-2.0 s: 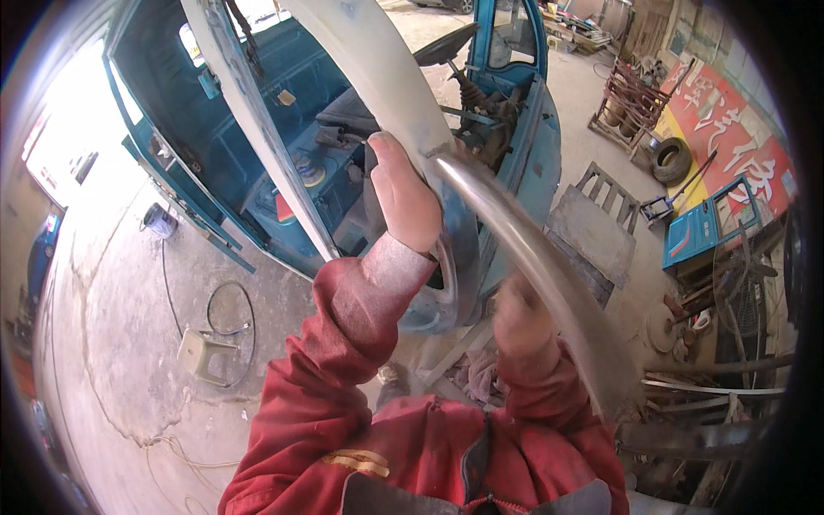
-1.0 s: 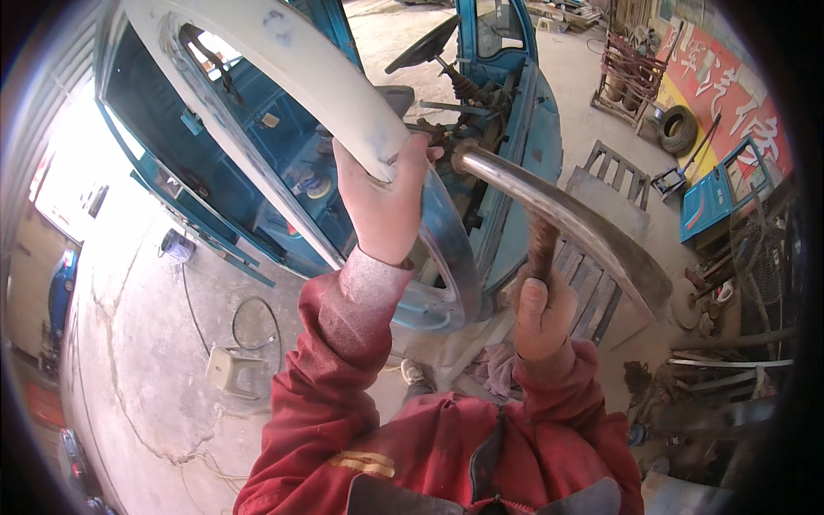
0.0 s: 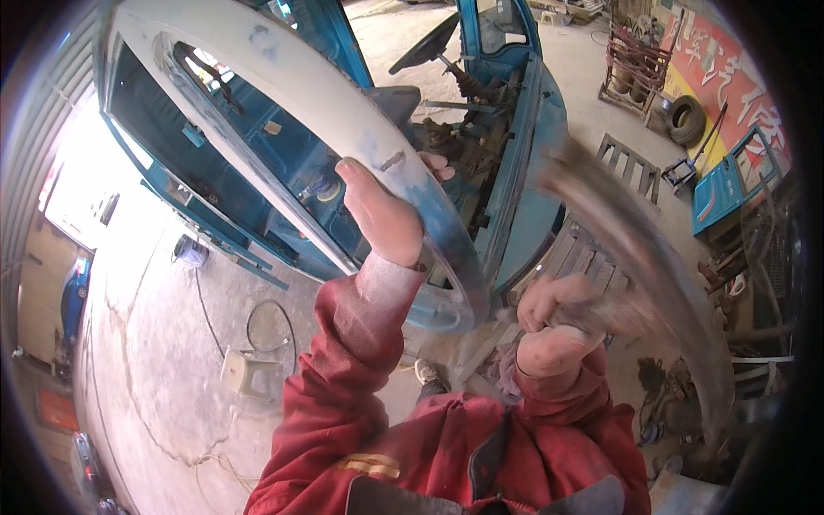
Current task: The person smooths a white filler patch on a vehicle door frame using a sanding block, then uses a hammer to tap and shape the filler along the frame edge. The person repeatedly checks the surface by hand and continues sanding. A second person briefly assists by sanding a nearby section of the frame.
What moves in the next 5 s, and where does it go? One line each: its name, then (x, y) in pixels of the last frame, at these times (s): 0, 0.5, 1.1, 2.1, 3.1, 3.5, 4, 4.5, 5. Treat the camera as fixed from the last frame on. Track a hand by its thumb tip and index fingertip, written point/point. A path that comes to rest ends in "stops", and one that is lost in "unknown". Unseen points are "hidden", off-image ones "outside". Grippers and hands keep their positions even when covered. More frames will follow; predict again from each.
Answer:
steel body hammer with wooden handle: (637, 264) (484, 188) (551, 235) (611, 299) (609, 296) (600, 295) (575, 264) (494, 213) (522, 197)
left hand: (335, 162)/(367, 134) (332, 163)/(380, 130) (352, 149)/(375, 140) (435, 197)/(361, 128) (447, 255)/(386, 194) (449, 248)/(379, 183) (277, 136)/(351, 97) (297, 119)/(418, 98) (302, 116)/(415, 105)
right hand: (512, 291)/(527, 274) (495, 277)/(500, 265) (526, 287)/(521, 276) (600, 336)/(591, 352) (597, 335)/(591, 341) (591, 335)/(586, 350) (557, 319)/(548, 323) (477, 294)/(485, 290) (501, 300)/(515, 294)

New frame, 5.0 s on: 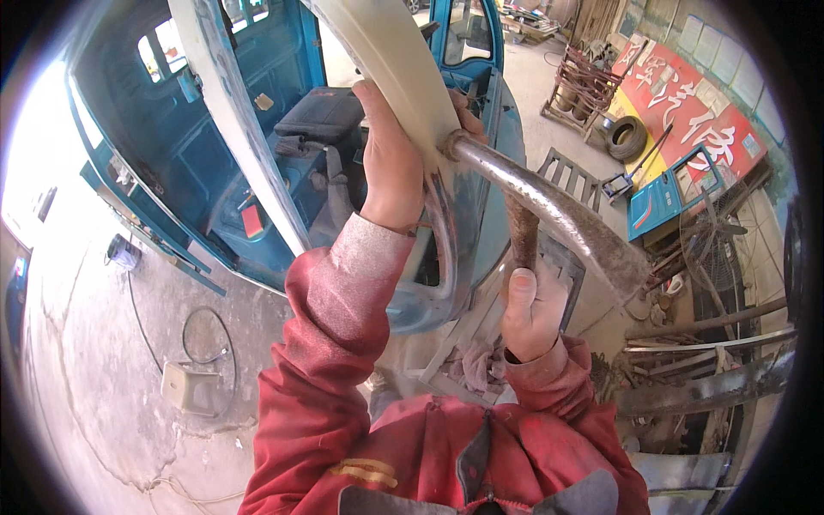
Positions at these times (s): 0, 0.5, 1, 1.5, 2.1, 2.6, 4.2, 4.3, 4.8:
steel body hammer with wooden handle: (528, 196) (605, 256) (633, 309) (516, 208) (576, 262) (556, 314) (538, 312) stops
left hand: (342, 83)/(454, 98) (345, 83)/(453, 99) (343, 85)/(450, 99) (343, 85)/(449, 98) (411, 124)/(415, 110) (416, 123)/(379, 108) (466, 207)/(402, 139) (453, 202)/(386, 124) (449, 234)/(387, 166)
right hand: (518, 286)/(513, 284) (539, 307)/(519, 287) (539, 314)/(520, 285) (523, 280)/(513, 273) (571, 302)/(558, 315) (554, 329)/(555, 335) (541, 331)/(545, 334) (542, 332)/(548, 333) (544, 340)/(551, 332)

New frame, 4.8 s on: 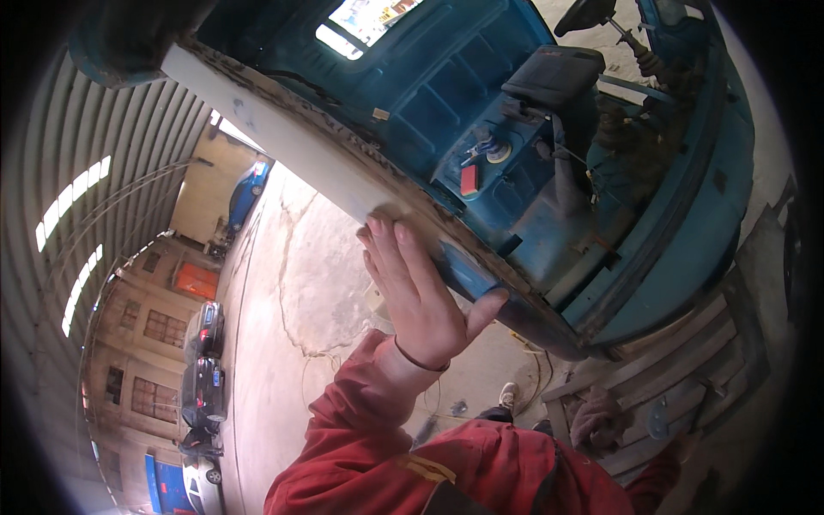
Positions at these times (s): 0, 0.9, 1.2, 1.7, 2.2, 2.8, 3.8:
steel body hammer with wooden handle: (707, 393) (708, 392) (705, 393) (710, 391) (712, 390) (711, 391) (722, 434)
left hand: (511, 293)/(393, 222) (523, 306)/(442, 237) (504, 279)/(402, 206) (532, 320)/(482, 255) (518, 308)/(465, 231) (504, 298)/(439, 219) (467, 227)/(445, 157)
right hand: (687, 432)/(700, 428) (690, 425)/(697, 423) (681, 442)/(691, 436) (666, 465)/(677, 468) (661, 458)/(677, 459) (682, 436)/(692, 433) (697, 454)/(698, 442)

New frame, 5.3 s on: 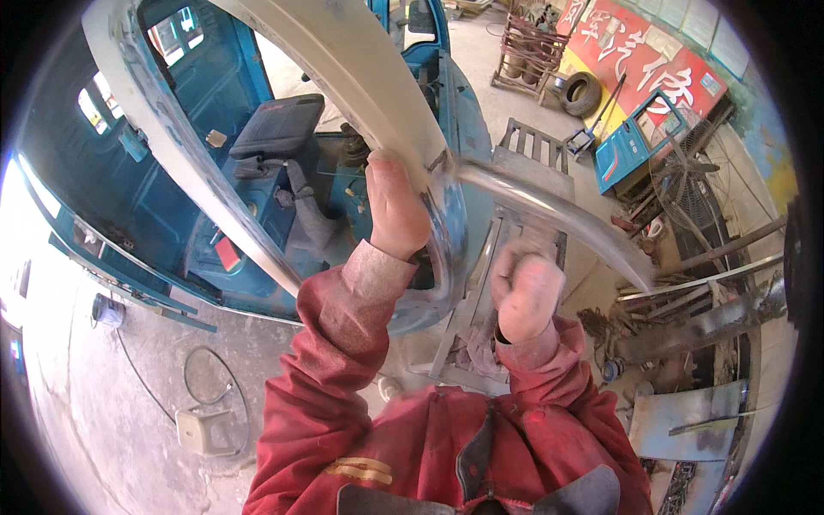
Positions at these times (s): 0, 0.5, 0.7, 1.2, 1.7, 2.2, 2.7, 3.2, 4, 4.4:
steel body hammer with wooden handle: (547, 212) (567, 224) (542, 209) (575, 223) (568, 189) (555, 29) outside outside outside outside
left hand: (360, 152)/(428, 135) (366, 149)/(439, 143) (368, 152)/(437, 141) (364, 153)/(421, 133) (417, 147)/(366, 106) outside (214, 30)/outside (215, 27)/outside stops
right hand: (551, 267)/(506, 274) (564, 273)/(517, 286) (552, 270)/(508, 284) (570, 260)/(524, 277) (576, 227)/(537, 220) (587, 95)/(534, 112) (529, 23)/(486, 61) (490, 30)/(476, 57) outside/(485, 37) (497, 8)/(467, 41)

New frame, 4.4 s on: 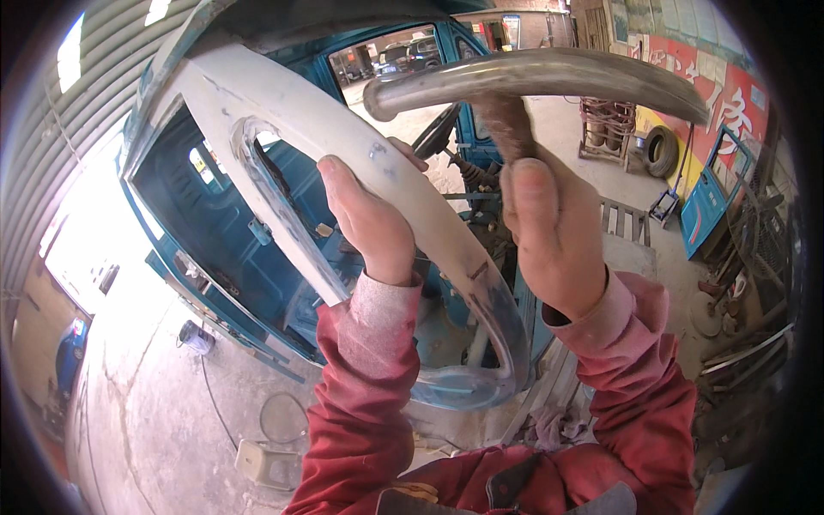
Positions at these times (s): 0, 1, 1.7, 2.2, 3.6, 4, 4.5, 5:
steel body hammer with wooden handle: (498, 85) (446, 109) (468, 132) (512, 111) (470, 157) (488, 162) (462, 155) (547, 151)
left hand: (316, 163)/(372, 137) (305, 166)/(371, 134) (305, 167)/(369, 134) (364, 144)/(376, 128) (311, 165)/(357, 138) (313, 165)/(351, 142) (308, 167)/(354, 136) (371, 134)/(360, 130)
right hand: (494, 159)/(490, 177) (468, 186)/(493, 191) (464, 196)/(492, 198) (512, 193)/(519, 199) (480, 228)/(491, 202) (484, 216)/(489, 197) (470, 217)/(501, 216) (540, 210)/(541, 218)

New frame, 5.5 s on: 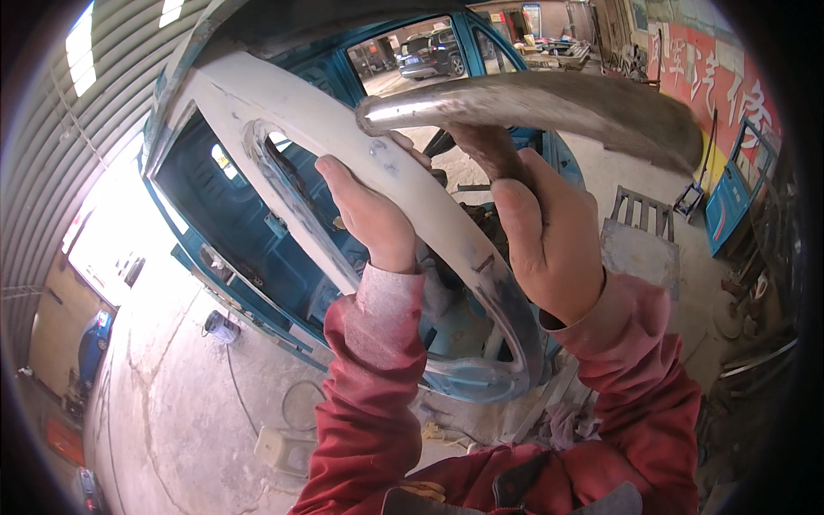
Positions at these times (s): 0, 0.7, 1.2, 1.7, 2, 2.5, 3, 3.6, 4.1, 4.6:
steel body hammer with wooden handle: (479, 113) (500, 100) (439, 99) (471, 88) (526, 119) (648, 269) (652, 392) (634, 368) (605, 356) (610, 357)
left hand: (317, 161)/(366, 130) (310, 162)/(370, 130) (310, 161)/(371, 130) (310, 162)/(368, 126) (325, 141)/(369, 129) (358, 133)/(356, 133) (306, 128)/(268, 83) (415, 206)/(330, 136) (439, 232)/(369, 153) (485, 313)/(442, 251)
right hand: (483, 182)/(499, 187) (469, 180)/(501, 189) (473, 168)/(491, 181) (476, 160)/(490, 176) (531, 185)/(523, 190) (645, 295)/(636, 304) (643, 400)/(649, 406) (632, 392)/(638, 390) (620, 372)/(623, 361) (606, 389)/(618, 369)

